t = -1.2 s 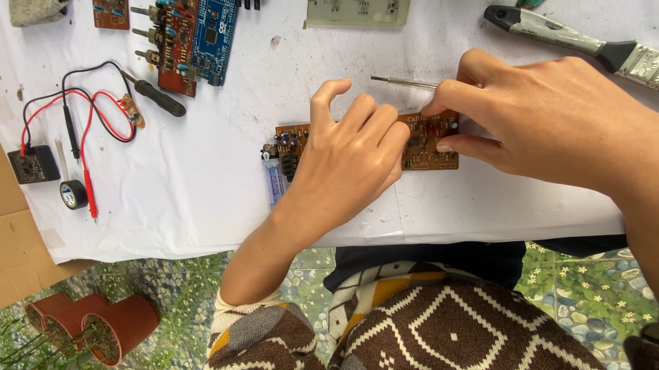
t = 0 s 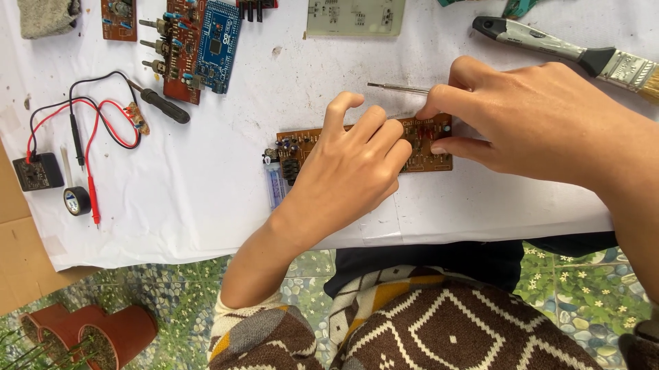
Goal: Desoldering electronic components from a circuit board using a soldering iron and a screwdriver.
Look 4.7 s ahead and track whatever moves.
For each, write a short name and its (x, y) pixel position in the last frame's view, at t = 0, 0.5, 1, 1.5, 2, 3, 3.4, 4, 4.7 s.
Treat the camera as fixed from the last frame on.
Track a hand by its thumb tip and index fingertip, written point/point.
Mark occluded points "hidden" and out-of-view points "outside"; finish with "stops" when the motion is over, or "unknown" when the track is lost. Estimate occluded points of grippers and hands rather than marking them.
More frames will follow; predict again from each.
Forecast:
left hand: (379, 143)/(382, 160) (396, 142)/(383, 160) (384, 135)/(385, 156) (403, 147)/(388, 162) (405, 158)/(419, 144) (407, 136)/(395, 141) (387, 127)/(381, 150) (380, 145)/(381, 143) (387, 154)/(379, 151)
right hand: (445, 145)/(446, 117) (445, 145)/(444, 118) (445, 146)/(440, 120) (440, 145)/(441, 113) (442, 143)/(450, 113) (444, 142)/(460, 114) (440, 143)/(449, 114) (442, 143)/(440, 119) (441, 143)/(442, 116)

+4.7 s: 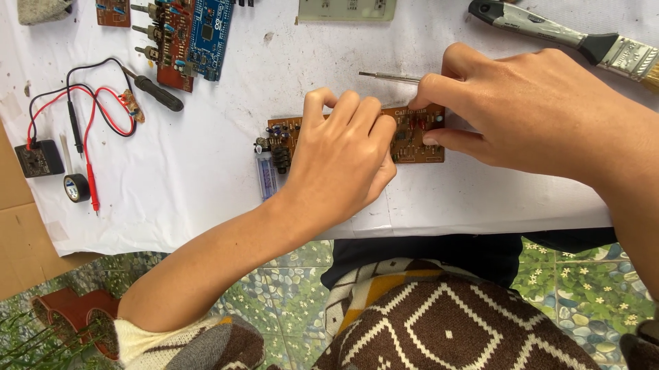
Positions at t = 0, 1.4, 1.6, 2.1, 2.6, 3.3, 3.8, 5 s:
left hand: (380, 144)/(372, 141) (373, 147)/(374, 145) (365, 129)/(373, 147) (377, 153)/(377, 150) (360, 125)/(368, 146) (362, 129)/(370, 159) (375, 133)/(362, 135) unknown

